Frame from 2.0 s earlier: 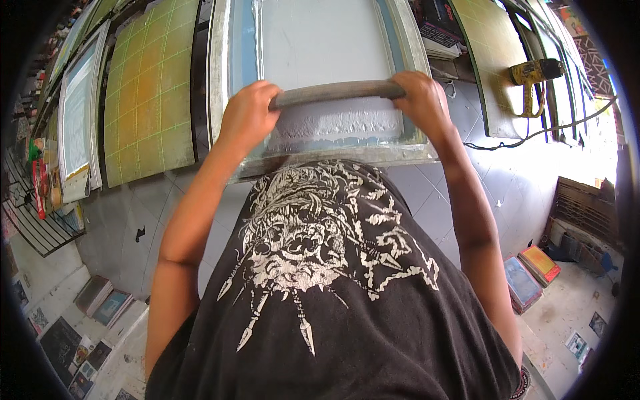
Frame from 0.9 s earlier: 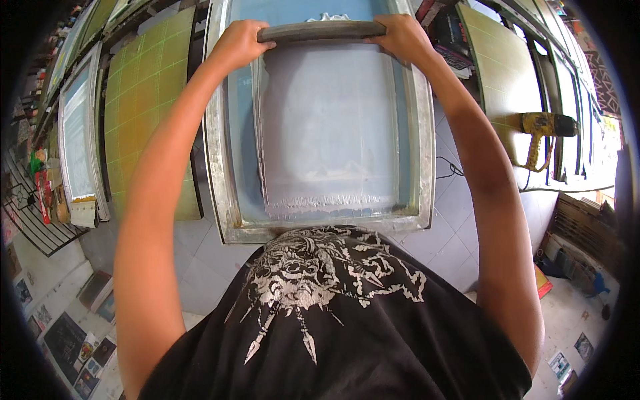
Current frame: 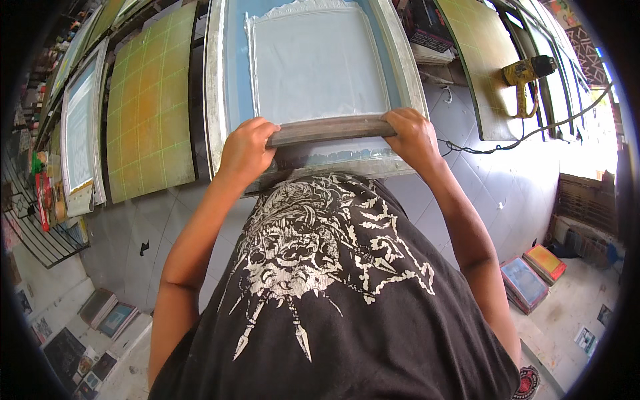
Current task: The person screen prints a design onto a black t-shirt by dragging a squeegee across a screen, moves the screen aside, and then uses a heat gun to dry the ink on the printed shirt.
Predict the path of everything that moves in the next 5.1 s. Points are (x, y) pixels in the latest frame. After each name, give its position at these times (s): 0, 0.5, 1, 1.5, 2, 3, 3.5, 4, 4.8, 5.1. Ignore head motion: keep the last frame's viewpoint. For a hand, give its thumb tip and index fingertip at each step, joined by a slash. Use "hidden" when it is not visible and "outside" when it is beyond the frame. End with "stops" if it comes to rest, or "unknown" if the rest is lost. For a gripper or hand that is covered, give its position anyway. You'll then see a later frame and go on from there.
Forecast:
wooden squeegee with orange blade: (332, 130) (328, 119) (314, 15) (339, 149) (337, 153) (313, 8) (339, 124) (333, 158) (338, 165) (328, 223)
metal-framed printing screen with white ink: (315, 68) (315, 68) (315, 68) (315, 68) (315, 68) (315, 68) (315, 68) (315, 68) (316, 74) (311, 118)
left hand: (266, 150)/(275, 132) (264, 142)/(275, 120) (270, 25)/(266, 17) (268, 169)/(278, 145) (269, 174)/(279, 155) (270, 20)/(264, 12) (267, 152)/(280, 129) (301, 187)/(280, 157) (214, 166)/(215, 173) (202, 209)/(208, 215)
right hand: (391, 136)/(386, 120) (388, 126)/(382, 109) (356, 19)/(361, 6) (404, 154)/(400, 136) (396, 160)/(393, 145) (354, 12)/(360, 3) (400, 135)/(400, 119) (385, 174)/(393, 148) (433, 146)/(431, 158) (433, 211)/(428, 218)

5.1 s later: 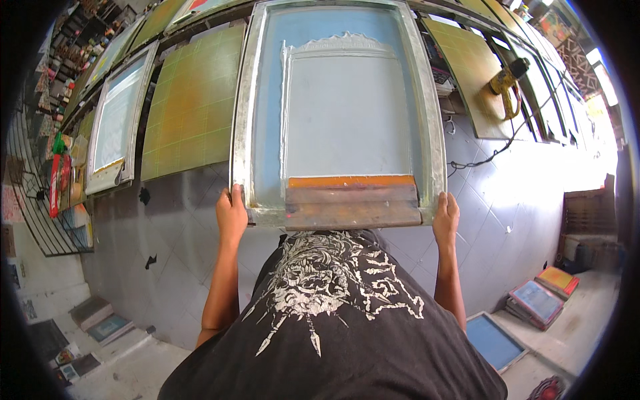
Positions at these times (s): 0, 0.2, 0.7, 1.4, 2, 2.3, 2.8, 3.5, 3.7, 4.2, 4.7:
wooden squeegee with orange blade: (352, 201) (339, 241) (349, 352) (369, 381) (453, 342) (497, 316) (571, 259) (609, 206) (611, 186) (603, 154) (595, 146)
metal-framed printing screen with white ink: (340, 108) (334, 144) (398, 297) (437, 367) (516, 315) (549, 279) (601, 219) (617, 167) (614, 150) (601, 123) (593, 119)
left hand: (236, 184)/(239, 196) (227, 208)/(229, 215) (280, 290)/(269, 289) (381, 330)/(371, 319) (496, 271)/(481, 266) (531, 242)/(519, 239) (578, 195)/(568, 193) (606, 169)/(597, 170) (606, 158)/(598, 160) (599, 141)/(593, 142) (592, 136)/(587, 137)
right hand: (443, 193)/(440, 203) (436, 248)/(428, 254) (401, 387)/(396, 381) outside (451, 384)/(443, 380) (492, 364)/(482, 360) (572, 308)/(564, 304) (617, 234)/(612, 234) unknown

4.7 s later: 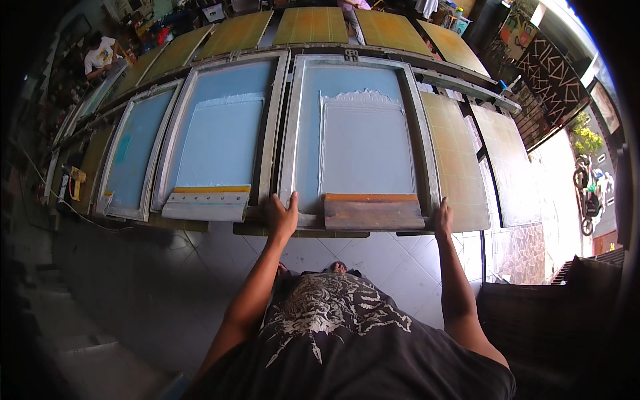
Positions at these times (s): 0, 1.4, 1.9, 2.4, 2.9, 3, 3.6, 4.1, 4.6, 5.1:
metal-framed printing screen with white ink: (360, 140) (341, 144) (341, 144) (341, 144) (341, 144) (341, 144) hidden hidden hidden hidden
yellow corded heat gun: (74, 178) (74, 178) (74, 178) (74, 178) (83, 165) (86, 160) (82, 167) (72, 170) (55, 174) (49, 177)
left hand: (296, 193)/(280, 198) (264, 236)/(249, 217) (188, 331)/(179, 323) (167, 348)/(168, 348) (156, 320)/(161, 322) (148, 314)/(152, 316) (74, 291)/(76, 291) (76, 252)/(79, 253) (51, 214)/(53, 210) (51, 207)/(52, 203)
right hand: (446, 197)/(435, 214) (443, 210)/(447, 204) (192, 295)/(191, 289) (99, 240)/(105, 241) (86, 172)/(91, 173) (88, 169)/(91, 170) (91, 170)/(93, 170) (82, 176)/(85, 177) (63, 185)/(67, 179) (55, 182)/(58, 177)

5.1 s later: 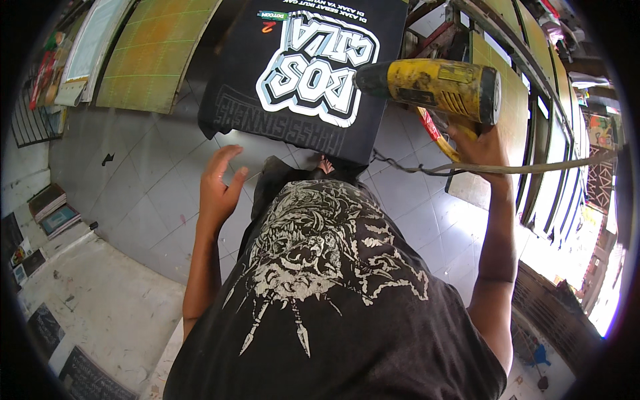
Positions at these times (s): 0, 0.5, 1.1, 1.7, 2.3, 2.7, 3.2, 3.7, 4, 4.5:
yellow corded heat gun: (438, 85) (410, 86) (394, 89) (374, 84) (363, 78) (361, 82) (360, 83) (359, 88) (370, 93) (378, 101)
left hand: (244, 170)/(239, 151) (230, 132)/(219, 109) (237, 115)/(225, 91) stops
right hand: (449, 126)/(453, 108) (433, 134)/(435, 113) (421, 139)/(420, 115) (400, 134)/(405, 111) (391, 125)/(398, 103) (389, 130)/(396, 110) (388, 128)/(399, 110) (388, 133)/(397, 113) (396, 139)/(405, 118) (403, 148)/(410, 124)

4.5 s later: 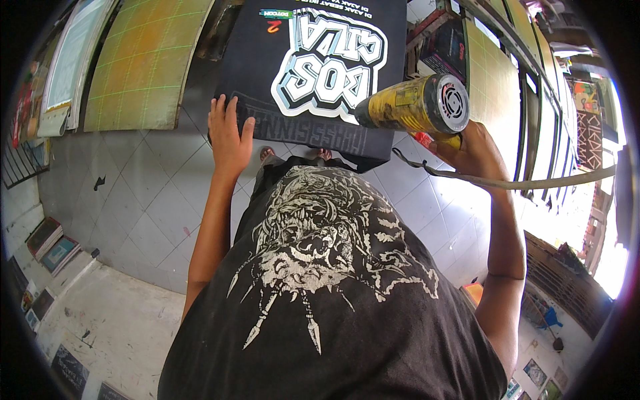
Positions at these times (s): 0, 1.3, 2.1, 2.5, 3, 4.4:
yellow corded heat gun: (415, 105) (427, 91) (424, 71) (425, 65) (426, 55) (435, 38)
left hand: (250, 118)/(234, 98) (249, 116)/(233, 97) (250, 116)/(233, 97) (250, 116)/(233, 96) (249, 116)/(232, 96) (245, 98)/(228, 80)
right hand: (432, 147)/(436, 123) (444, 129)/(447, 109) (441, 108)/(444, 88) (446, 100)/(449, 81) (448, 91)/(449, 74) (456, 69)/(460, 57)

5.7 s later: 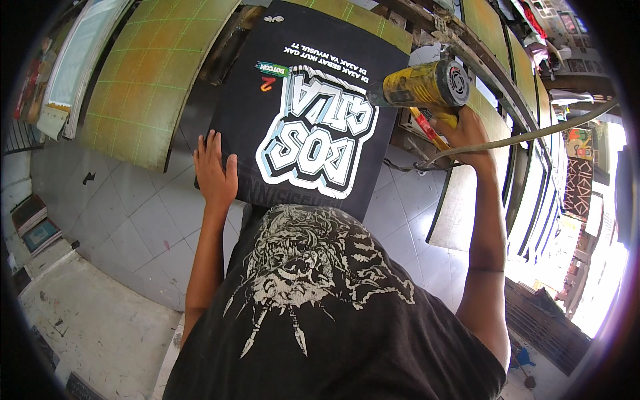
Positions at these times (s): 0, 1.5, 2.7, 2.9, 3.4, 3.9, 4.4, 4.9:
yellow corded heat gun: (420, 85) (391, 62) (353, 41) (344, 37) (328, 42) (326, 56) (322, 65) (326, 37)
right hand: (436, 120)/(444, 106) (413, 97)/(417, 78) (380, 75)/(381, 51) (372, 70)/(371, 46) (362, 73)/(356, 50) (360, 89)/(355, 65) (358, 92)/(354, 70) (358, 69)/(357, 45)

